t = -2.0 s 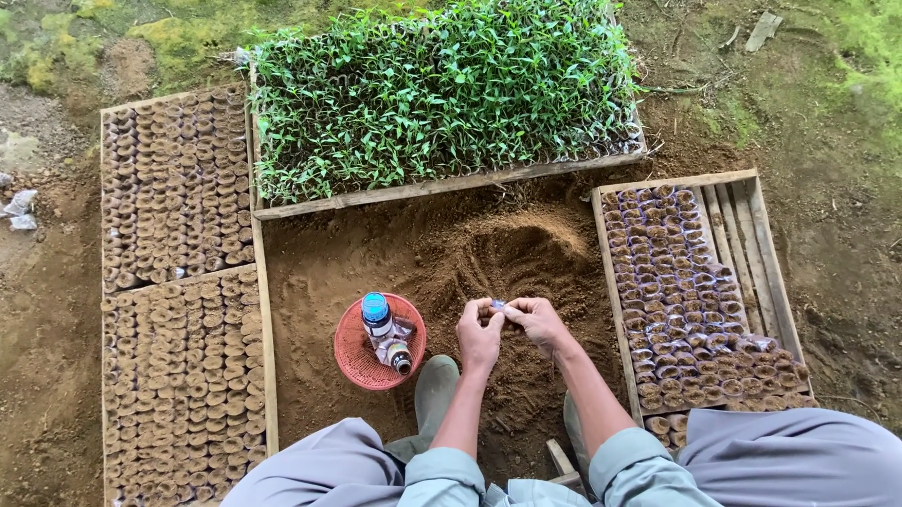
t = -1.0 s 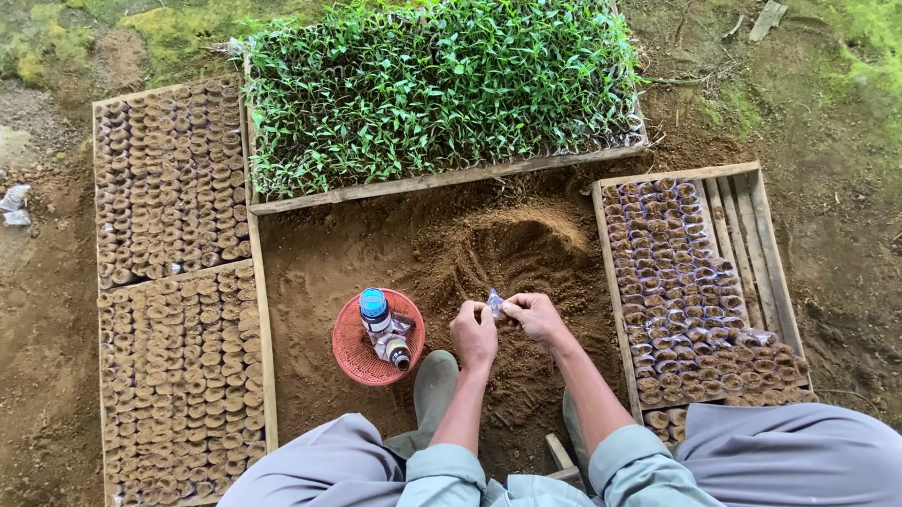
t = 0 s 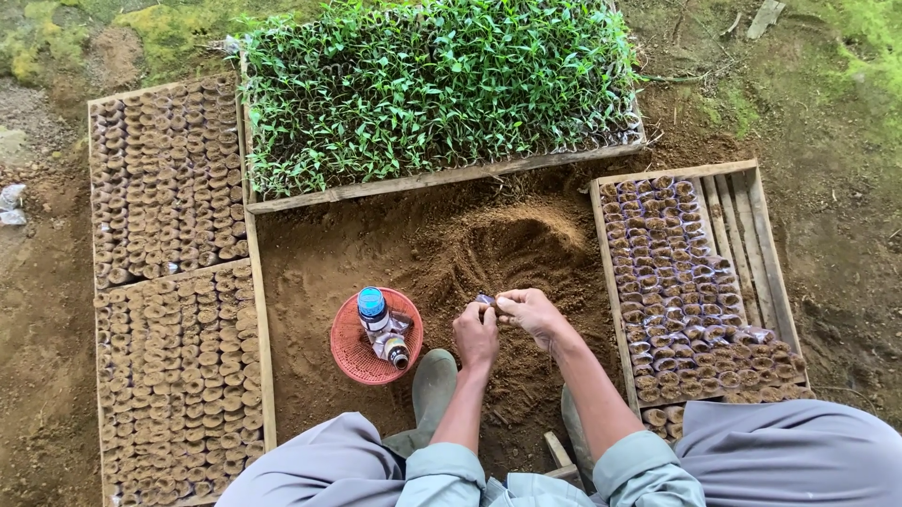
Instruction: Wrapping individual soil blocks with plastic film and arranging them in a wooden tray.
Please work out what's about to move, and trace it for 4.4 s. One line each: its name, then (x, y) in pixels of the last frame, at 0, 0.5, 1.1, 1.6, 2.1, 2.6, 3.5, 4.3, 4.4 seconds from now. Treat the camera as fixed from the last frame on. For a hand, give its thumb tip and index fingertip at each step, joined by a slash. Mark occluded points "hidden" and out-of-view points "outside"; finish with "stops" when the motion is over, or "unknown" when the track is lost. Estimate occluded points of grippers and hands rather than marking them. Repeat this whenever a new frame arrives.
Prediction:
left hand: (492, 311)/(495, 311) (494, 311)/(496, 312) (492, 311)/(494, 312) (482, 303)/(488, 298) (475, 299)/(477, 293) (458, 301)/(463, 293) (457, 294)/(462, 283) (467, 295)/(469, 284) (468, 296)/(470, 285)
right hand: (500, 301)/(497, 297) (508, 299)/(510, 288) (496, 308)/(494, 301) (502, 305)/(501, 300) (492, 307)/(498, 297) (494, 280)/(497, 270) (500, 308)/(499, 304) (492, 295)/(486, 287) (492, 296)/(485, 286)

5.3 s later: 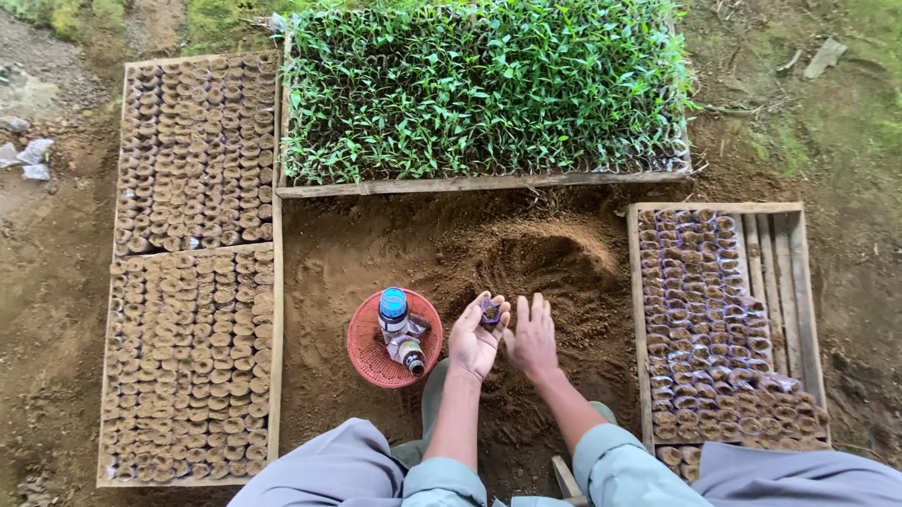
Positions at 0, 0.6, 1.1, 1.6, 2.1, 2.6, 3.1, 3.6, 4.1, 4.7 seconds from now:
small purple-tinted plastic soil sleeve: (489, 313) (490, 310) (497, 311) (500, 312) (503, 313) (505, 313) (507, 318) (511, 318) (516, 322) (521, 318)
left hand: (475, 306)/(484, 292) (478, 304)/(486, 290) (482, 302)/(490, 289) (487, 303)/(493, 289) (489, 305)/(497, 293) (491, 307)/(500, 292) (494, 306)/(498, 292) (501, 312)/(502, 295) (504, 315)/(506, 296) (498, 307)/(519, 309)
right hand: (506, 331)/(523, 298) (516, 350)/(512, 350) (522, 316)/(515, 306) (517, 324)/(507, 305) (521, 318)/(511, 298) (509, 320)/(509, 326) (513, 324)/(512, 329) (510, 322)/(520, 304) (522, 315)/(525, 300) (527, 314)/(521, 308)

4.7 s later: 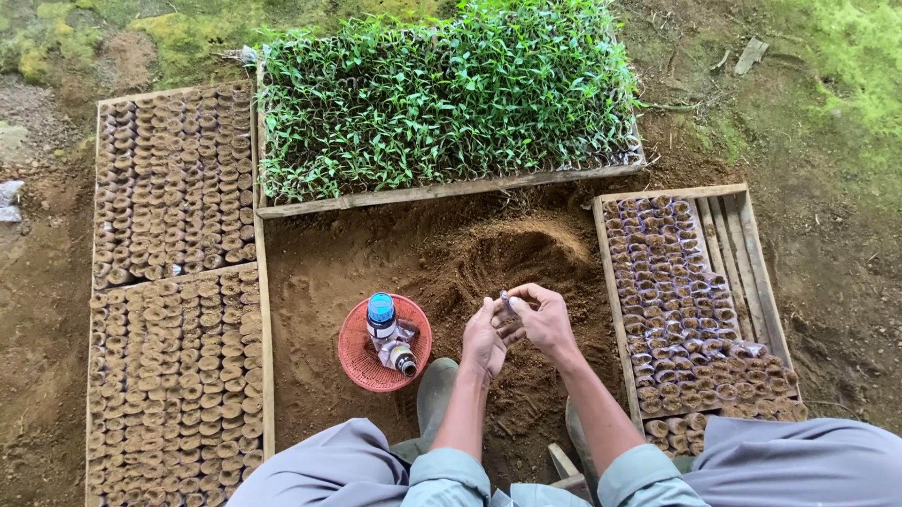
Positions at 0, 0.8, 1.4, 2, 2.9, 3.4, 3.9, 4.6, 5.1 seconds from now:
small purple-tinted plastic soil sleeve: (507, 304) (505, 307) (497, 308) (473, 306) (480, 301) (484, 300) (493, 302) stops
left hand: (484, 297)/(504, 297) (487, 297)/(497, 286) (483, 297)/(491, 288) (457, 292)/(469, 284) (465, 289)/(479, 281) (467, 291)/(480, 281) (477, 290)/(488, 281) stops
right hand: (512, 298)/(507, 294) (513, 304)/(518, 311) (503, 312)/(504, 322) (509, 336)/(522, 339) (501, 347)/(493, 339) (523, 319)/(518, 313) (519, 308)/(504, 286) (513, 293)/(511, 294) (496, 317)/(495, 312)

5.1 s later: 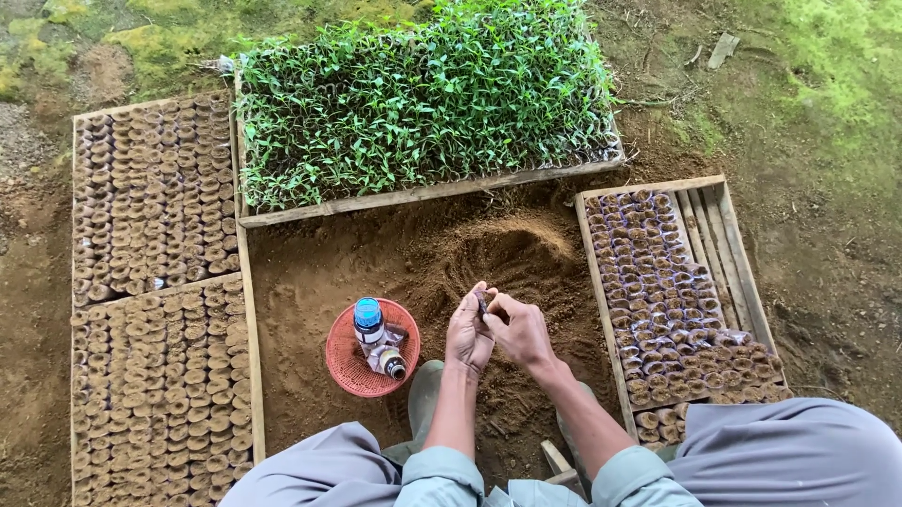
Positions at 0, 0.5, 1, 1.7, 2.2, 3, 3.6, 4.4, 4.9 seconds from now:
left hand: (469, 296)/(478, 284) (472, 295)/(482, 282) (471, 298)/(483, 287) (473, 296)/(483, 286) (472, 300)/(496, 296) (475, 296)/(484, 282) (477, 297)/(486, 285) (474, 299)/(484, 289) (452, 295)/(462, 286)
right hand: (487, 320)/(486, 316) (501, 299)/(503, 311) (499, 311)/(496, 319) (493, 313)/(490, 321) (493, 308)/(490, 314) (490, 299)/(500, 292) (487, 296)/(492, 294) (487, 300)/(492, 304) (507, 309)/(515, 307)

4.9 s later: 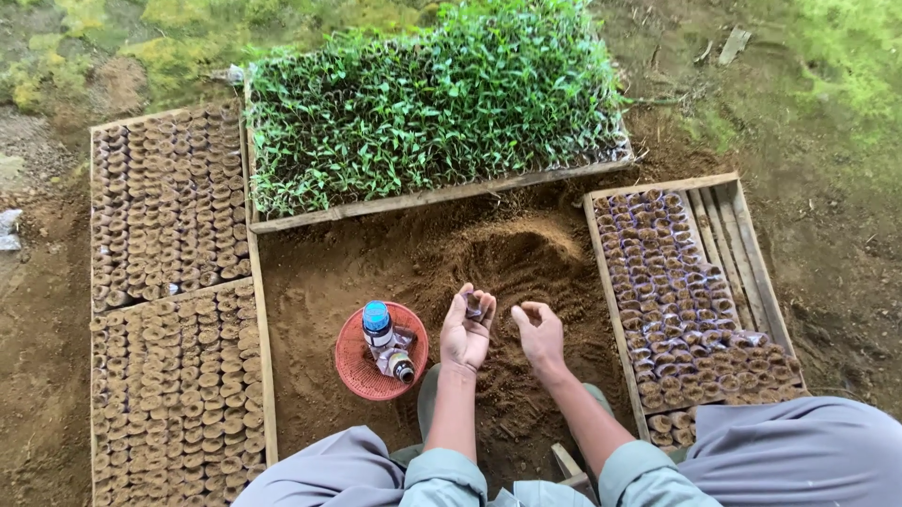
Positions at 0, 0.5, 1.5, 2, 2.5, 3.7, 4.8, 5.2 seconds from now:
left hand: (457, 295)/(466, 286) (439, 293)/(449, 281) (442, 292)/(454, 281) (448, 295)/(460, 284) (456, 299)/(468, 290) (468, 301)/(484, 292) stops
right hand: (512, 308)/(520, 306) (515, 334)/(521, 326) (494, 339)/(487, 337) (513, 328)/(511, 336) (518, 316)/(511, 312) (483, 306)/(494, 291) (487, 317)/(487, 326) (492, 310)/(504, 296)

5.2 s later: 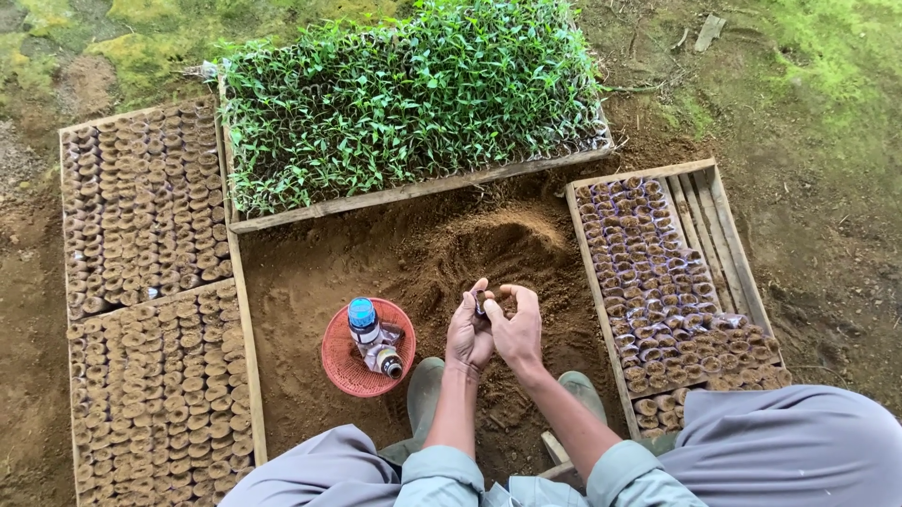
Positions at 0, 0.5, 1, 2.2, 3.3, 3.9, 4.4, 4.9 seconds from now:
small purple-tinted plastic soil sleeve: (482, 304) (486, 304) (491, 304) (483, 303) (496, 303) (509, 300) (504, 302) (512, 303)
left hand: (465, 293)/(481, 282) (471, 294)/(487, 282) (474, 295)/(490, 284) (462, 289)/(479, 279) (481, 294)/(490, 280) (500, 297)/(501, 276) (492, 295)/(495, 278) (503, 293)/(504, 276)
right hand: (488, 305)/(500, 291) (484, 310)/(499, 292) (485, 300)/(500, 289) (507, 299)/(508, 302) (506, 303)/(513, 297) (503, 298)/(516, 290) (544, 296)/(538, 302) (522, 312)/(519, 322)

